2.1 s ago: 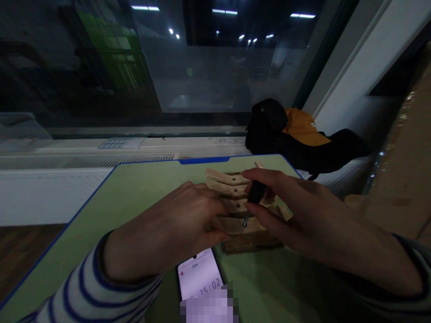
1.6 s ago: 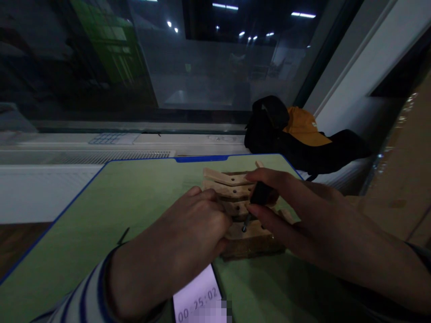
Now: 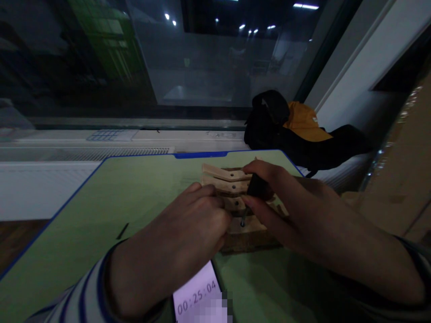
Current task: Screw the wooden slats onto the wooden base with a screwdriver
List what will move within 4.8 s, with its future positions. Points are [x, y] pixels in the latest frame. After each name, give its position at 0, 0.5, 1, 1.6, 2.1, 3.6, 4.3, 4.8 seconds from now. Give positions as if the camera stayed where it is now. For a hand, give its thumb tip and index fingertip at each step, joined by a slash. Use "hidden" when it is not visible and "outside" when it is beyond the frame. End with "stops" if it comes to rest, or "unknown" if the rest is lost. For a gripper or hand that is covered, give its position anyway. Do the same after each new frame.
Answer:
left hand: [231, 228]/[230, 234] [231, 229]/[231, 232] [230, 230]/[228, 235] [233, 234]/[233, 234] [251, 211]/[246, 221] [247, 212]/[246, 220] [248, 211]/[246, 224] [249, 212]/[249, 223]
right hand: [256, 204]/[243, 176] [257, 200]/[245, 173] [256, 203]/[245, 174] [256, 202]/[245, 174] [255, 202]/[246, 172] [254, 205]/[239, 172] stops

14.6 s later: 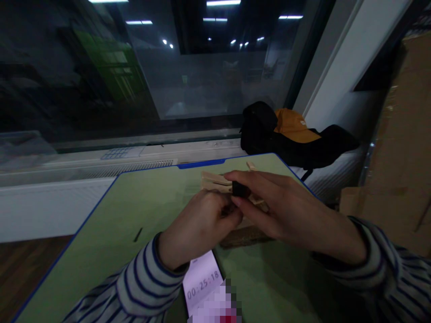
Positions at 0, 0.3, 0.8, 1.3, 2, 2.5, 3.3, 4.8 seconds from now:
black-handled screwdriver: [240, 190] [242, 189] [241, 189] [242, 188] [243, 192] [253, 198] [256, 198] [256, 195]
left hand: [238, 210]/[241, 223] [239, 208]/[240, 222] [240, 208]/[244, 220] [241, 209]/[245, 222] [227, 215]/[234, 212] [205, 233]/[202, 213] [208, 230]/[212, 220] [206, 232]/[211, 223]
right hand: [239, 202]/[224, 177] [238, 202]/[226, 177] [237, 202]/[225, 175] [238, 199]/[225, 177] [240, 204]/[228, 178] [254, 214]/[245, 176] [251, 214]/[243, 182] [254, 213]/[248, 177]

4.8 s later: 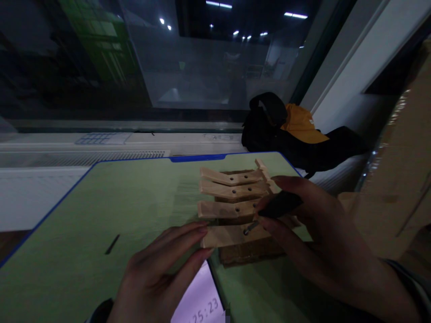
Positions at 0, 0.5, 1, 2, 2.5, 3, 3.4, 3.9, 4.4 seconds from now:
black-handled screwdriver: [277, 206] [271, 203] [274, 205] [274, 206] [273, 207] [266, 207] [265, 202] stops
left hand: [203, 248]/[210, 235] [207, 245]/[212, 232] [208, 245]/[212, 233] [206, 247]/[212, 234] [202, 250]/[204, 233] [245, 220]/[247, 217] [253, 218]/[252, 230] [254, 219]/[253, 232] [252, 222]/[253, 230]
right hand: [269, 228]/[271, 182] [265, 222]/[266, 176] [266, 223]/[267, 180] [266, 224]/[266, 181] [264, 226]/[267, 181] [262, 227]/[251, 182] [259, 222]/[245, 173] [263, 209]/[244, 186] [262, 213]/[241, 186]

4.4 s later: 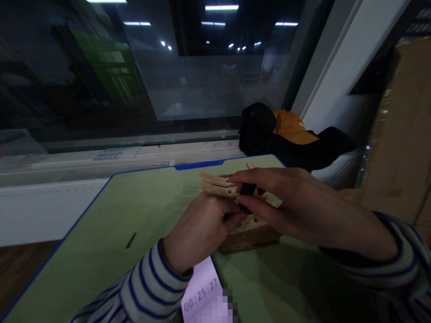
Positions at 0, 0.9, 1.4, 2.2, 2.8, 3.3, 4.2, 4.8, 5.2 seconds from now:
right hand: [243, 201]/[227, 183] [242, 203]/[229, 186] [242, 205]/[227, 185] [240, 203]/[227, 182] [239, 204]/[224, 174] [238, 205]/[225, 179] [238, 204]/[226, 187] stops

